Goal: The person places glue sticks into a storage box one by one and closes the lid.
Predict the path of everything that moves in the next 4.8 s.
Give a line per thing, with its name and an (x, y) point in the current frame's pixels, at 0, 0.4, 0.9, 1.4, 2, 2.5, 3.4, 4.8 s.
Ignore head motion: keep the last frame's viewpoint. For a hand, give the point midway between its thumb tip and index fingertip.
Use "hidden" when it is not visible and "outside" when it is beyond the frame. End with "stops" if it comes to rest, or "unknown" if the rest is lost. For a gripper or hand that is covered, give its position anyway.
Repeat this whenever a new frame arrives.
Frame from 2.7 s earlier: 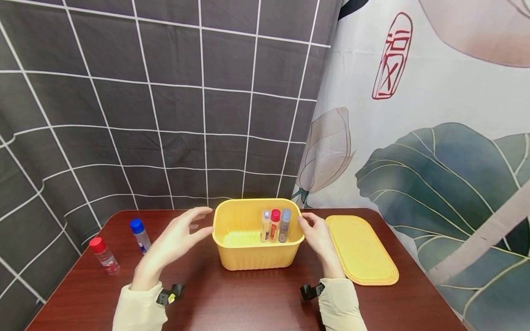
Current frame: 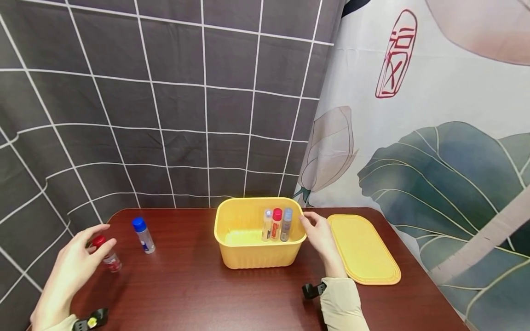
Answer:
clear glue bottle with red cap: (108, 256) (108, 256) (109, 254) (109, 254) (111, 254) (112, 253) (121, 244) (165, 226)
left hand: (112, 234) (105, 237) (101, 236) (106, 238) (106, 240) (107, 241) (115, 232) (166, 215)

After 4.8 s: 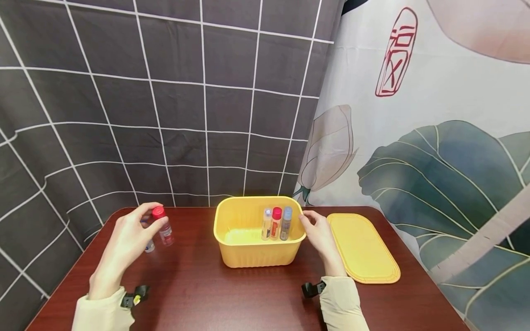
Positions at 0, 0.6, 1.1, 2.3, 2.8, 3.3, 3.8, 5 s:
clear glue bottle with red cap: (163, 225) (186, 212) (203, 207) (238, 210) (247, 219) (252, 226) (255, 225) (256, 225)
left hand: (165, 214) (190, 202) (209, 196) (245, 199) (255, 211) (258, 219) (261, 219) (264, 218)

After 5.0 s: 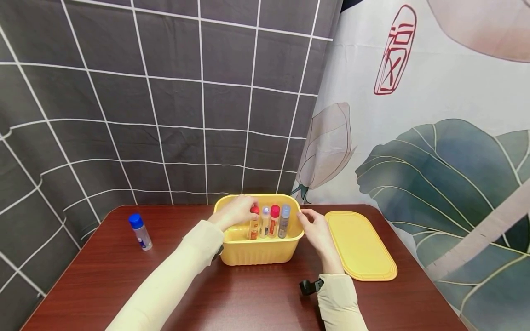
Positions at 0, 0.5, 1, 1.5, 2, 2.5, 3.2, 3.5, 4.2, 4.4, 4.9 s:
left hand: (262, 216) (262, 217) (262, 213) (251, 208) (222, 201) (188, 202) (161, 207) (150, 210) (143, 217) (143, 219) (139, 219)

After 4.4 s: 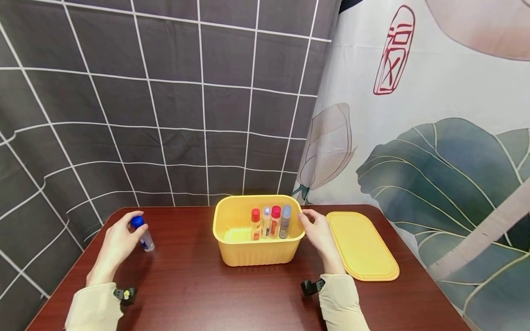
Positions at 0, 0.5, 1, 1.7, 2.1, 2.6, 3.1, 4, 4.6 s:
clear glue bottle with blue cap: (143, 234) (143, 234) (142, 233) (148, 231) (156, 225) (168, 215) (182, 200) (211, 192) (225, 197)
left hand: (145, 220) (141, 220) (140, 221) (146, 216) (154, 211) (167, 199) (184, 184) (216, 175) (233, 183)

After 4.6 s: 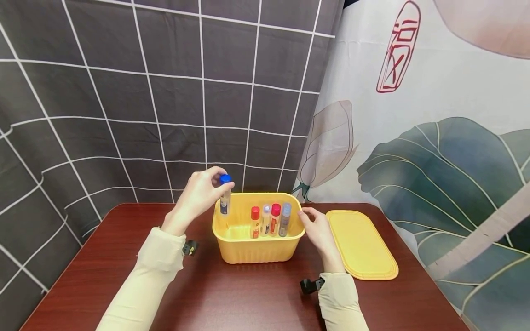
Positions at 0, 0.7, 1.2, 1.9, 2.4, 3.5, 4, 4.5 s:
clear glue bottle with blue cap: (225, 195) (236, 212) (237, 220) (241, 222) stops
left hand: (233, 181) (243, 202) (245, 210) (249, 213) (249, 214) (248, 207) (235, 204) (222, 206)

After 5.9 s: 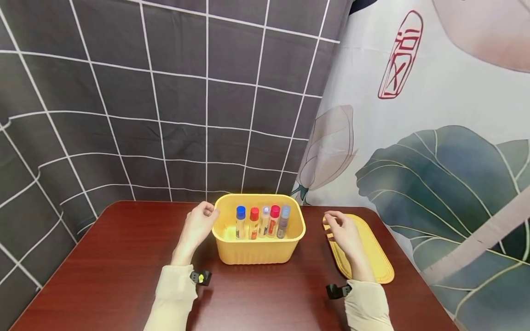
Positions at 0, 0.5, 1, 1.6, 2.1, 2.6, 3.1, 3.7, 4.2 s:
yellow plastic box lid: (360, 248) (360, 248) (360, 248) (360, 248) (360, 248) (359, 249) (358, 248) (360, 243) (364, 238)
right hand: (329, 215) (362, 227) (379, 239) (388, 250) (383, 254) (377, 259) (377, 262) (379, 252) (383, 242)

